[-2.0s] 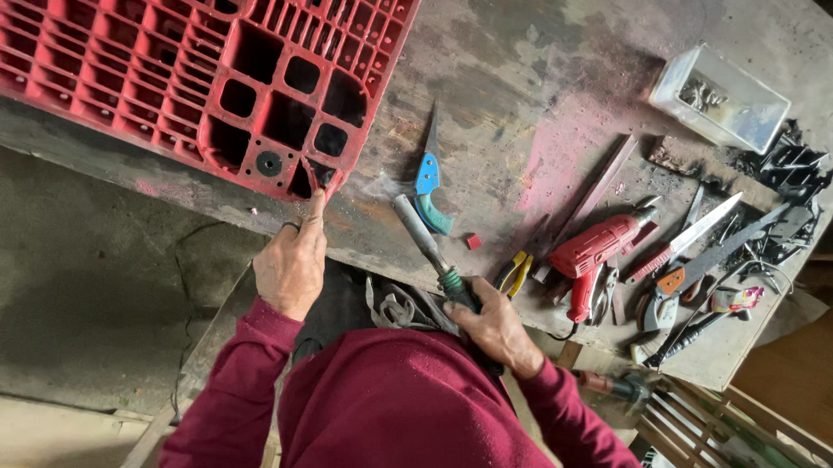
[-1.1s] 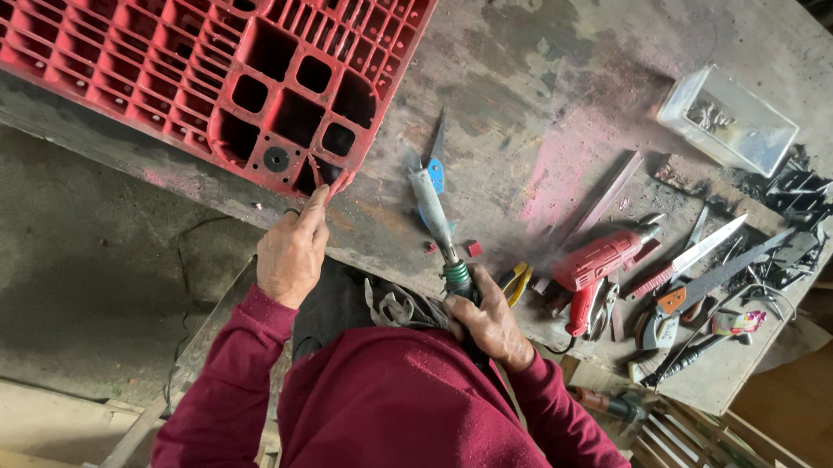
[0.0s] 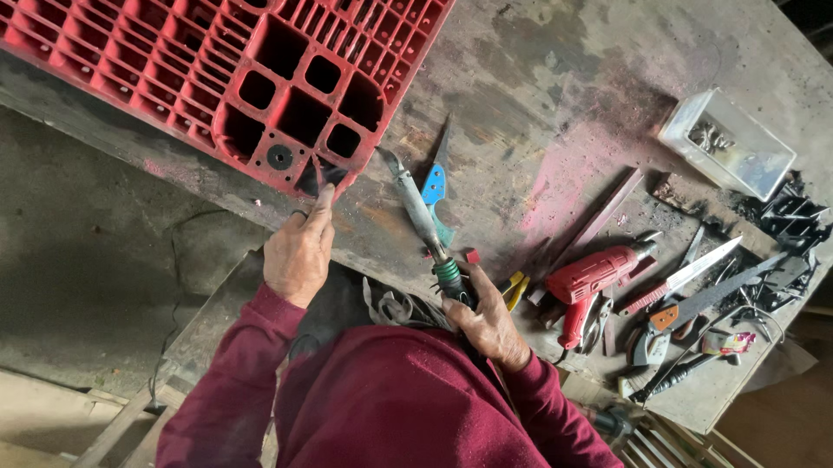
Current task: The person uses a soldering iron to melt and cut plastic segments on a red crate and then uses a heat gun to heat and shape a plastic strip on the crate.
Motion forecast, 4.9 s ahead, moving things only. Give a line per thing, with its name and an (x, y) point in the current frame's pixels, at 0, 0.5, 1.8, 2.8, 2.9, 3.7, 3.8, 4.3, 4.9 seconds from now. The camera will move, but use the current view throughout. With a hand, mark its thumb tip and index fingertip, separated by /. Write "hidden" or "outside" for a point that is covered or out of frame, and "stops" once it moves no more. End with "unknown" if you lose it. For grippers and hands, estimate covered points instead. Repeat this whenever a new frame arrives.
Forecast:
soldering iron with green handle: (437, 252) (438, 255) (425, 258) (420, 258) (419, 258) (421, 261) (423, 265) (420, 263) (407, 260)
right hand: (447, 304)/(447, 268) (443, 307)/(457, 260) (440, 288)/(443, 260) (430, 289)/(439, 260) (430, 289)/(439, 259) (433, 289)/(436, 266) (435, 295)/(439, 273) (430, 293)/(437, 269) (413, 285)/(421, 265)

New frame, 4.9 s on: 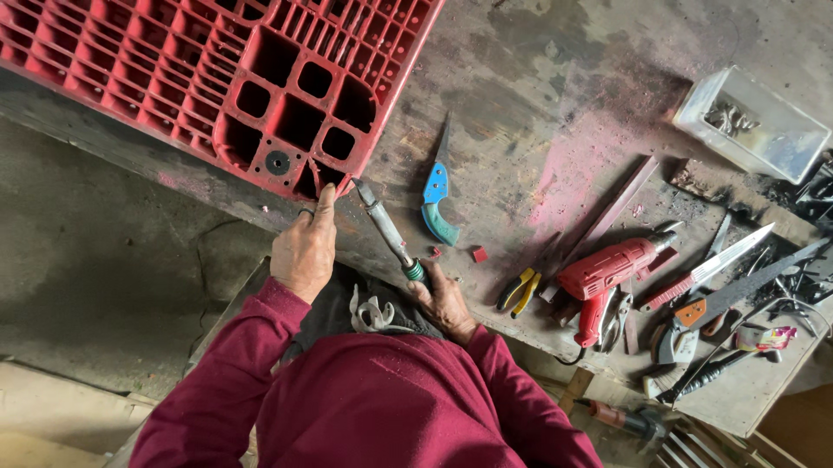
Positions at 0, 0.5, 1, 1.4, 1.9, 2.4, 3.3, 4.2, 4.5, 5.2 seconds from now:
soldering iron with green handle: (405, 259) (400, 257) (397, 257) (394, 258) (402, 261) (409, 266) (408, 263) (423, 261) stops
thin red plastic strip: (341, 187) (347, 184) (354, 180) (356, 178) (351, 179) stops
left hand: (331, 223)/(328, 184) (337, 221)/(335, 181) (344, 217)/(343, 176) (347, 214)/(346, 174) (348, 204)/(340, 179) (346, 202)/(337, 190) stops
right hand: (411, 283)/(420, 263) (402, 282)/(411, 261) (397, 280)/(404, 261) (393, 279)/(399, 264) (403, 281)/(411, 266) (416, 291)/(420, 272) (412, 284)/(418, 268) (449, 281)/(434, 310) (447, 280)/(438, 318) (438, 288)/(434, 270)

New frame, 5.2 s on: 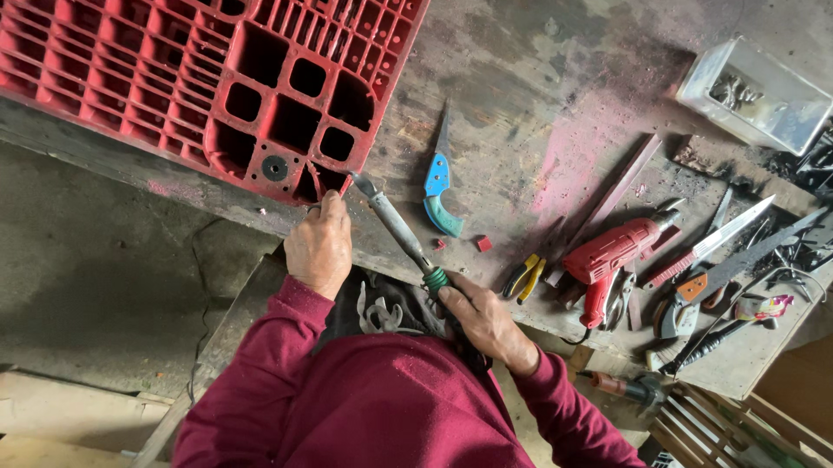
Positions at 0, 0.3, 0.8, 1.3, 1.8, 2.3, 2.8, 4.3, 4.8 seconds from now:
soldering iron with green handle: (424, 264) (422, 261) (428, 268) (412, 270) (431, 268) (417, 266) stops
right hand: (444, 289)/(439, 269) (441, 287)/(436, 272) (459, 283)/(440, 305) (450, 284)/(410, 297) (445, 315)/(448, 284) (425, 306)/(428, 273) (420, 304)/(421, 268) (408, 308)/(421, 261) (418, 306)/(422, 266)

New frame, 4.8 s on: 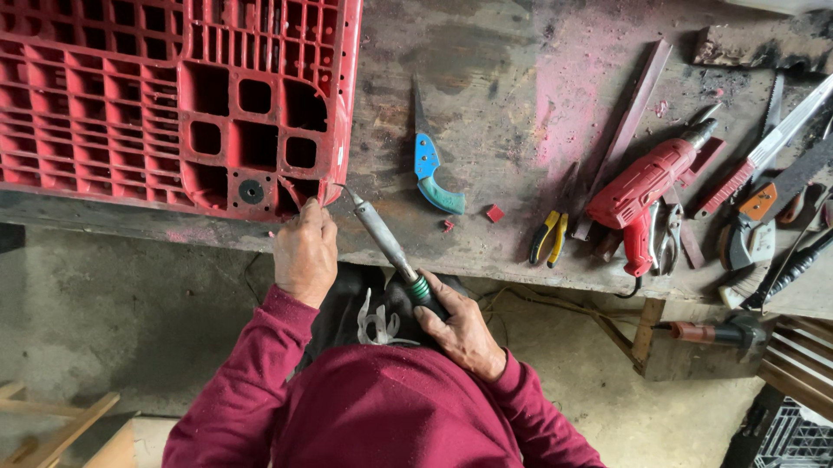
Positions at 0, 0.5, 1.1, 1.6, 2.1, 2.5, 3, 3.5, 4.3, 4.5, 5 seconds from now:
thin red plastic strip: (321, 196) (322, 196) (322, 196) (322, 196) (321, 195) (322, 196) (319, 203) (325, 200) (329, 184) stops
left hand: (328, 216)/(322, 208) (328, 215)/(322, 212) (329, 214)/(323, 214) (329, 216)/(323, 215) (329, 216)/(322, 215) (329, 213)/(321, 209) (325, 219)/(309, 195) (329, 219)/(315, 188) (331, 219)/(324, 188) stops

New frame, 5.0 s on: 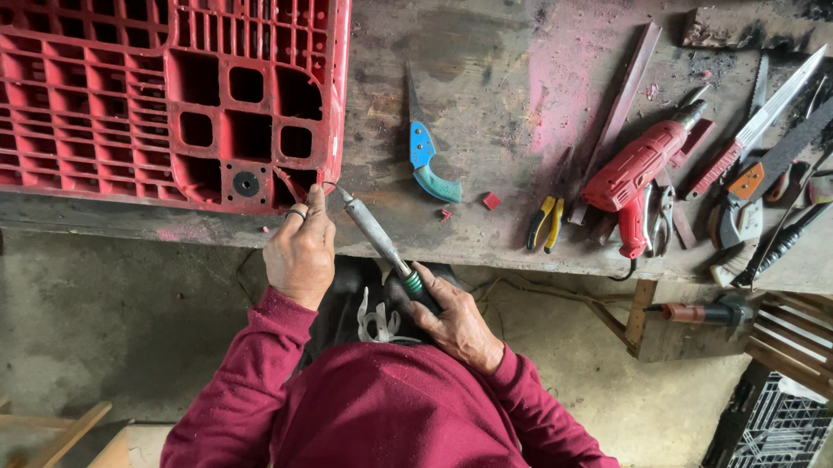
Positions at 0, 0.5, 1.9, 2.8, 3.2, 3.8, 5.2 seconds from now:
thin red plastic strip: (320, 179) (320, 178) (319, 181) (314, 217) (322, 194) (327, 210) (327, 196)
left hand: (329, 219)/(317, 185) (328, 219)/(318, 186) (328, 219)/(318, 187) (323, 240)/(294, 197) (327, 236)/(316, 198) (323, 225)/(322, 233) (320, 206)/(338, 221)

